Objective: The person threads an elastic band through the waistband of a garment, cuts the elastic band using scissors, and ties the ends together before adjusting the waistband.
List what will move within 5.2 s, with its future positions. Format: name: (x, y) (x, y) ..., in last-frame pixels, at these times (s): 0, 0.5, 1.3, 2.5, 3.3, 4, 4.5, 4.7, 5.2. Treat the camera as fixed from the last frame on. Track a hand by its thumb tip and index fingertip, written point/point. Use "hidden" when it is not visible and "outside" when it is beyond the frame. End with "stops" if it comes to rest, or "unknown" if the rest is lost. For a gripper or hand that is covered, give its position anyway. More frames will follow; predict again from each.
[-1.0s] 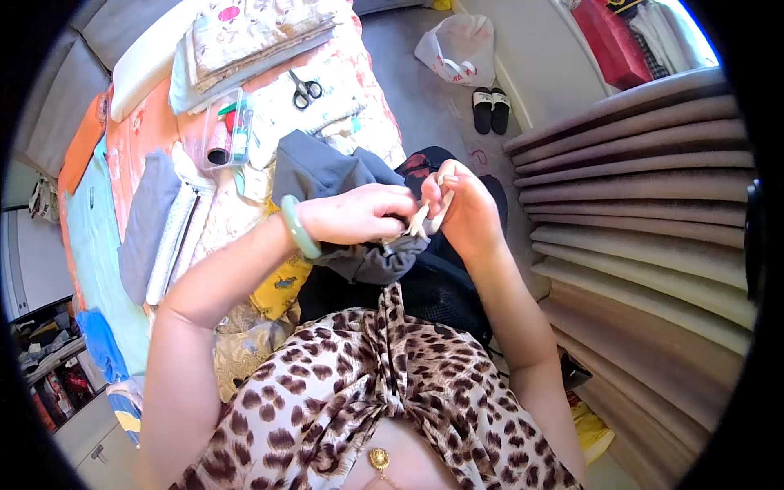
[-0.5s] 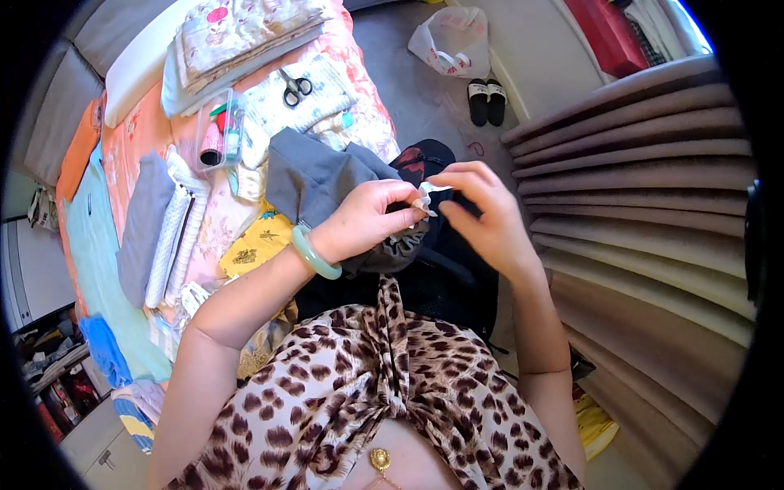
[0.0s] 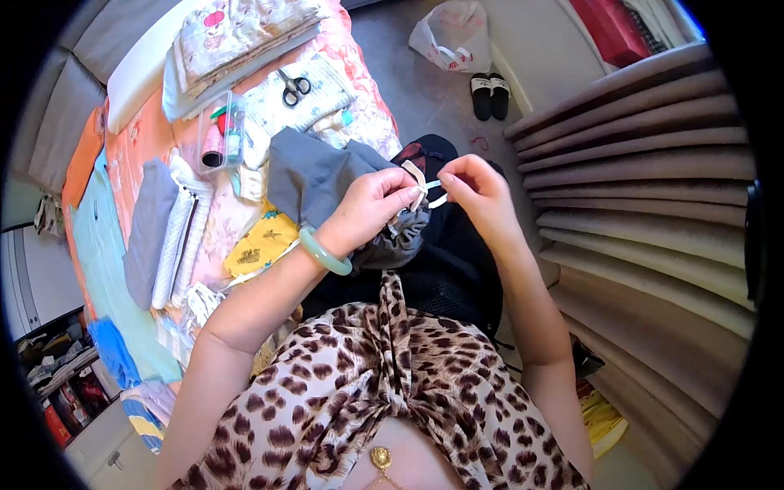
gray trousers: (333, 186) (318, 185) stops
white elastic band: (424, 187) (415, 192) (413, 192) (411, 206) (411, 203) (402, 207) (406, 203) stops
left hand: (418, 192)/(416, 198) (407, 193)/(398, 187) (405, 201)/(397, 179) (407, 199)/(399, 178) (405, 208)/(403, 188) (393, 211)/(390, 192) (394, 214)/(399, 189) (399, 216)/(403, 185) (405, 209)/(405, 183)
right hand: (441, 177)/(444, 176) (429, 197)/(438, 194) (419, 209)/(427, 201) (418, 202)/(422, 199) (422, 204)/(430, 199) (418, 212)/(421, 206) (422, 222)/(424, 214) stops

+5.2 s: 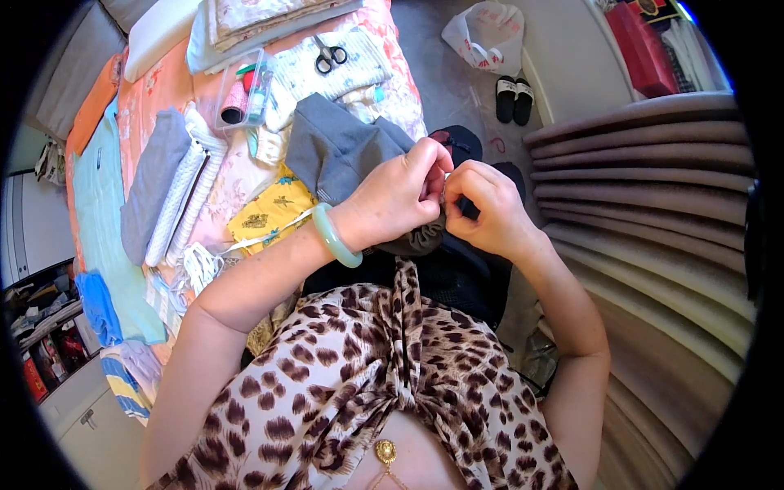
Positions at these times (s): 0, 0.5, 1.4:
gray trousers: (352, 156) (348, 155) (366, 170)
white elastic band: (443, 190) (448, 192) (428, 197)
left hand: (437, 193)/(443, 166) (431, 183)/(431, 154) (343, 192)/(352, 179)
right hand: (454, 206)/(460, 197) (449, 197)/(449, 186) (431, 206)/(429, 185)

